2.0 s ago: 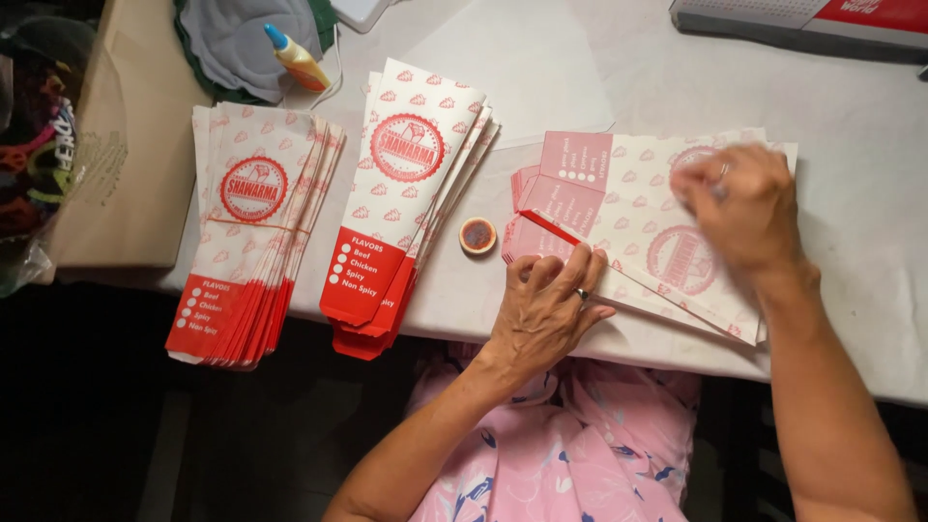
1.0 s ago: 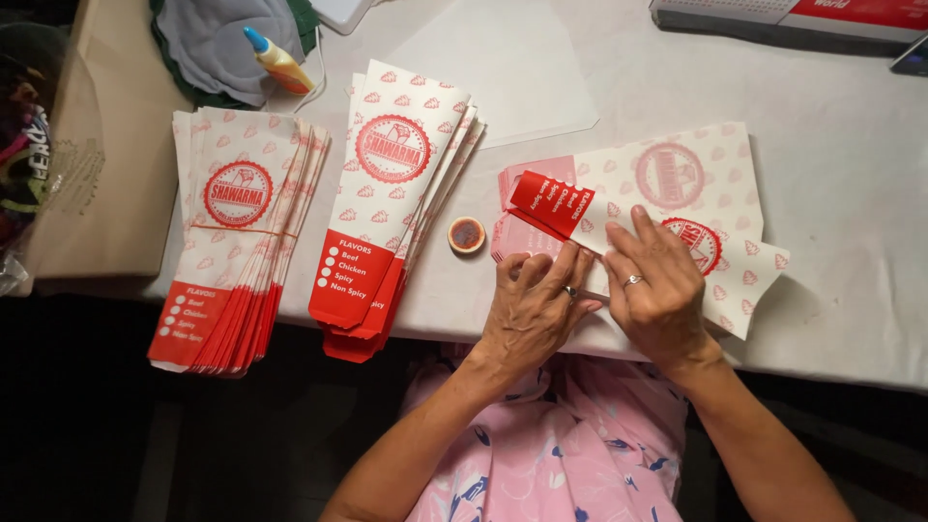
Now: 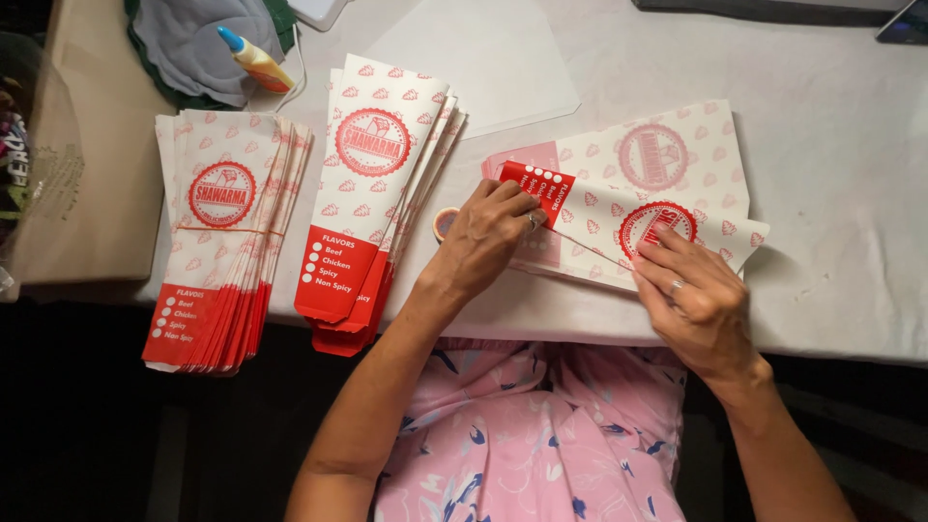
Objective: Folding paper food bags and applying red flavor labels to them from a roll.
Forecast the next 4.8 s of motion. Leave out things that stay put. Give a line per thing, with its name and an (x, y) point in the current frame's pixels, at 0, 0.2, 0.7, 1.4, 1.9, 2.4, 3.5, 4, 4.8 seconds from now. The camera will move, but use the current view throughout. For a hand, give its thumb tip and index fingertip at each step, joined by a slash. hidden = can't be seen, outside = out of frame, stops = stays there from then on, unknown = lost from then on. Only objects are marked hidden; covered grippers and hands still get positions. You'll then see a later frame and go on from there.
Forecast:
left hand: (537, 219)/(537, 223) (529, 216)/(539, 219) (528, 211)/(544, 216) (534, 213)/(528, 231) (548, 221)/(561, 229) (617, 301)/(610, 225) (507, 211)/(519, 223) (516, 211)/(530, 215) (618, 333)/(622, 238)
right hand: (635, 268)/(632, 266) (677, 281)/(671, 280) (690, 276)/(683, 279) (686, 276)/(681, 277) (694, 276)/(678, 270) (648, 310)/(663, 278) (674, 269)/(676, 268) (676, 275)/(667, 266) (656, 263)/(666, 272)

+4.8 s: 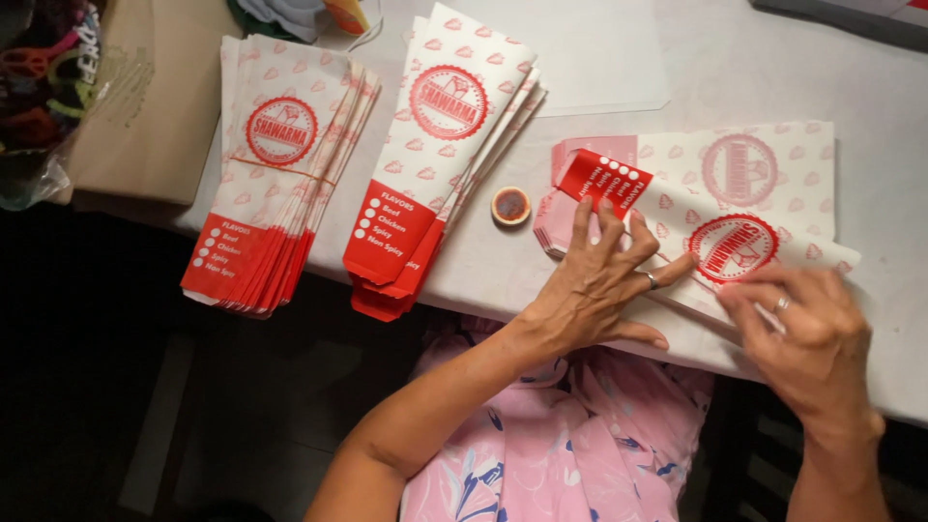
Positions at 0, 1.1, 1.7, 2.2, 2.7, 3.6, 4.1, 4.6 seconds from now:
red and white shawarma paper bag: (696, 229) (728, 230) (688, 230) (691, 229) (703, 240) (698, 234) (696, 232) (713, 215)
small round cap with red center: (510, 206) (574, 167) (754, 212) (778, 211) (607, 171) (881, 269) stops
left hand: (667, 349)/(697, 253) (668, 342)/(674, 273) (666, 349)/(697, 253) (664, 349)/(698, 250) (667, 347)/(697, 257) (648, 252)/(700, 251) (641, 246)/(675, 254) (649, 222)/(693, 223)
right hand: (727, 285)/(736, 297) (566, 172)/(559, 143) (743, 224)/(742, 200) (769, 221)/(769, 195) (597, 179)/(583, 155) (864, 287)/(885, 257) outside (827, 304)/(845, 289)

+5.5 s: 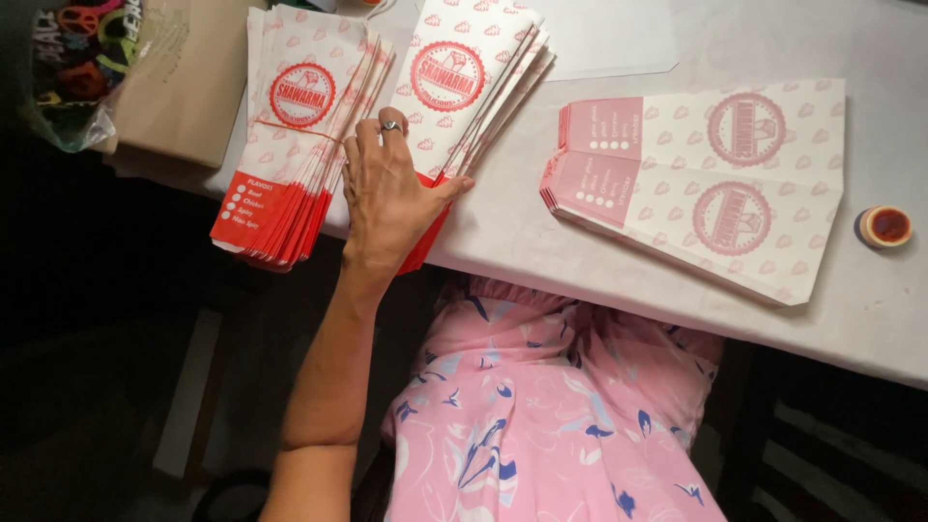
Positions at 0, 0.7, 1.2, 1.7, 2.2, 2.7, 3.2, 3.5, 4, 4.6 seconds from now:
red and white shawarma paper bag: (435, 113) (498, 104) (495, 99) (478, 88) (417, 112) (424, 118) (389, 108) (394, 109) (417, 117) (422, 118)
left hand: (466, 181)/(402, 125) (503, 160)/(513, 135) (485, 141)/(481, 94) (459, 83)/(455, 83) (440, 124)/(405, 107) (467, 167)/(408, 102) (471, 156)/(410, 99) (471, 168)/(415, 112) (472, 170)/(419, 116) (472, 187)/(431, 116)
right hand: (785, 345)/(794, 343) (791, 451)/(797, 460) unknown

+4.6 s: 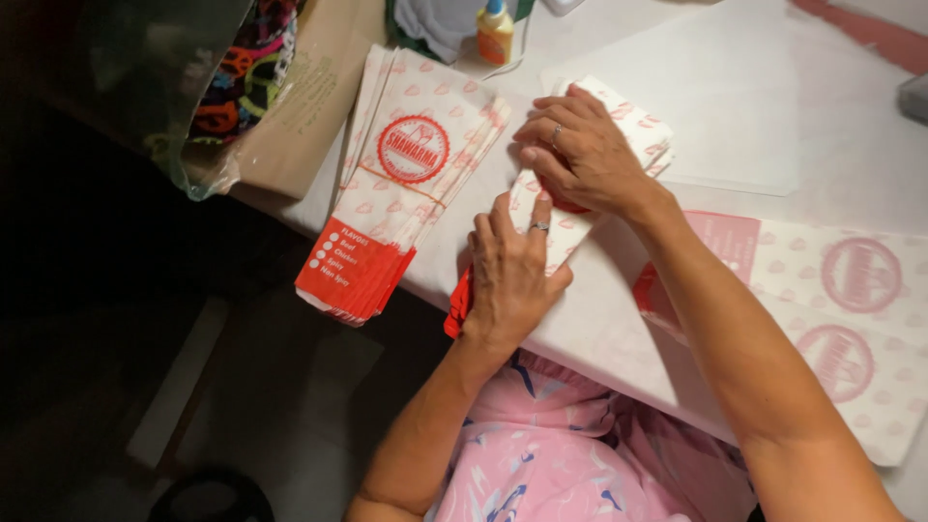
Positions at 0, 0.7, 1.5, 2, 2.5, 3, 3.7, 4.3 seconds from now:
red and white shawarma paper bag: (812, 307) (812, 307) (812, 307) (793, 307) stops
left hand: (562, 269)/(540, 196) (550, 264)/(528, 194) (574, 265)/(534, 175) (642, 323)/(687, 260) (646, 322)/(682, 255) (646, 319)/(682, 258) (658, 323)/(675, 290) (664, 328)/(671, 294)
right hand: (525, 156)/(522, 143) (632, 112)/(651, 102) (847, 366)/(869, 344) (831, 461)/(903, 438) (829, 448)/(889, 445) (826, 447)/(901, 432) stops

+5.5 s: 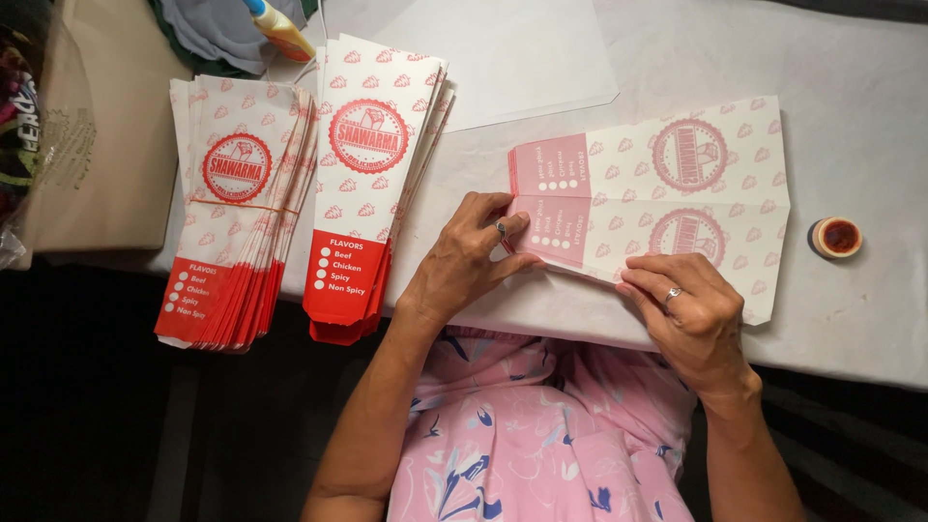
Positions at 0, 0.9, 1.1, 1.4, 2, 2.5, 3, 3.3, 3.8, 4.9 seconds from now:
left hand: (536, 258)/(526, 218) (535, 260)/(526, 218) (537, 260)/(526, 217) (538, 260)/(526, 216) (545, 251)/(529, 215) (534, 243)/(531, 215) (523, 258)/(520, 215) (533, 255)/(533, 245) (534, 252)/(526, 244) (538, 230)/(522, 233)
right hand: (619, 278)/(625, 276) (619, 275)/(625, 275) (621, 272)/(626, 275) (622, 269)/(628, 272) (618, 272)/(625, 273) (597, 267)/(605, 266) (591, 263)/(596, 266) (591, 264)/(597, 265) (591, 253)/(603, 262) (595, 257)/(605, 257)

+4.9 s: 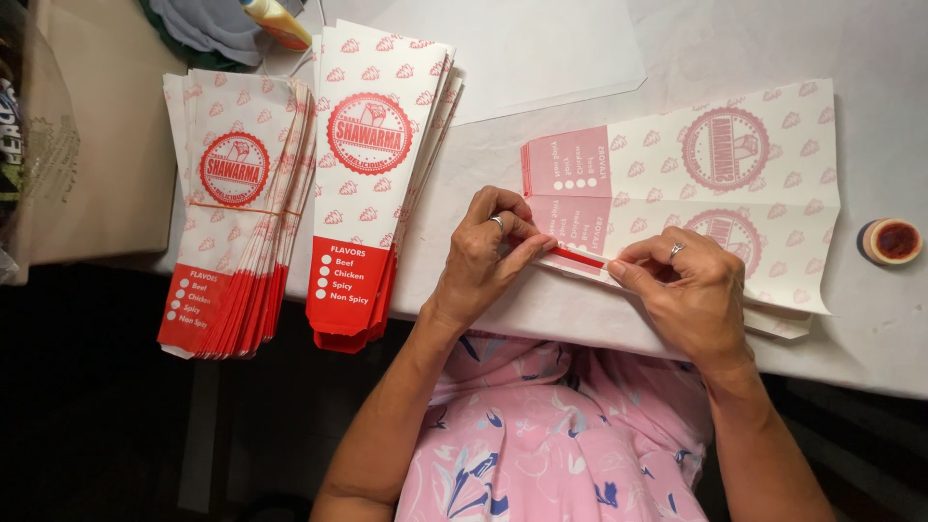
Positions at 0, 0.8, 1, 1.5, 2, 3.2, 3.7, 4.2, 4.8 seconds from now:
small round cap with red center: (890, 242) (890, 242) (890, 242) (890, 242) (890, 242) (890, 242) (890, 242) (893, 240) (793, 314)
left hand: (551, 234)/(533, 237) (565, 252)/(568, 264) (564, 273)/(575, 259) (605, 314)/(622, 268) (612, 350)/(639, 271) (623, 358)/(672, 277) stops
right hand: (613, 262)/(623, 264) (615, 263)/(626, 258) (627, 268)/(649, 271) (655, 274)/(666, 272) (684, 286)/(700, 286) (727, 291)/(750, 296) (780, 306)/(802, 298) (865, 234)/(890, 242) (758, 318)/(781, 303)

